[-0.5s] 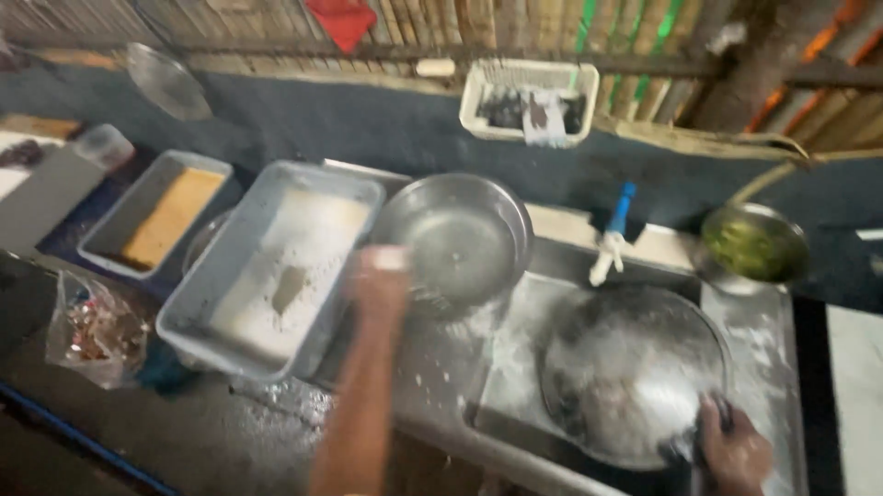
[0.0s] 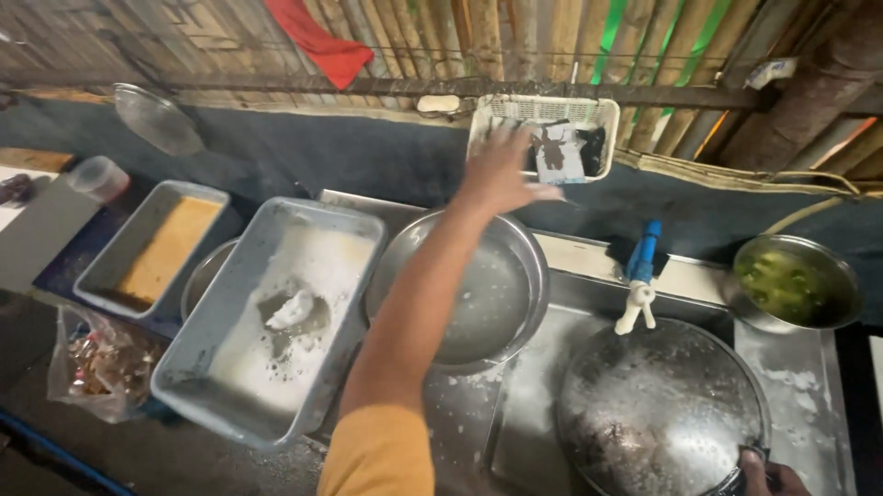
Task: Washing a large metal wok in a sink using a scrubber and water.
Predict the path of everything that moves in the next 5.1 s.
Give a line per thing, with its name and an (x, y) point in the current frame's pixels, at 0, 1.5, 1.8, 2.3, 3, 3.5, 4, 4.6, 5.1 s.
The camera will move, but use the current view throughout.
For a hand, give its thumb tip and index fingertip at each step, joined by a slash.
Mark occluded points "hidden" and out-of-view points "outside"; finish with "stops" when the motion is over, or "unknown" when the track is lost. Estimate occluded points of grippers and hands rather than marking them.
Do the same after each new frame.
small pale scrubbing pad: hidden hidden hidden hidden hidden (576, 145) (562, 141) (497, 286) hidden
worn grey scouring sheet: (557, 152) (554, 127) (553, 135) (552, 147) hidden hidden hidden (515, 142) (515, 142)
left hand: (552, 190)/(529, 124) (552, 119)/(499, 97) (549, 99)/(510, 81) (527, 150)/(515, 128) (563, 144)/(574, 134) (555, 146)/(580, 139) (575, 148)/(565, 129) (502, 289)/(504, 287) (718, 375)/(713, 367)

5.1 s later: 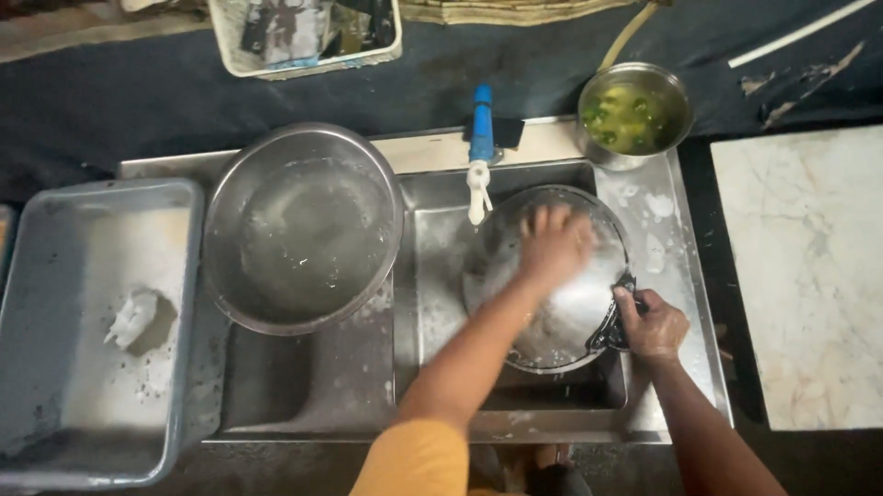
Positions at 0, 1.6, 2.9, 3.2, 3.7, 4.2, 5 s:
large metal wok: (549, 280) (568, 280) (563, 268) (562, 273) (552, 275) (562, 272) (553, 276)
left hand: (584, 234)/(579, 227) (521, 333)/(517, 324) (499, 245)/(498, 245) (514, 214)/(504, 216) (514, 263)/(506, 269) (495, 301)/(486, 305) (585, 209)/(574, 208)
right hand: (618, 291)/(634, 298) (626, 273)/(645, 284) (629, 271)/(644, 277) (628, 268)/(647, 278) (624, 268)/(640, 277) stops

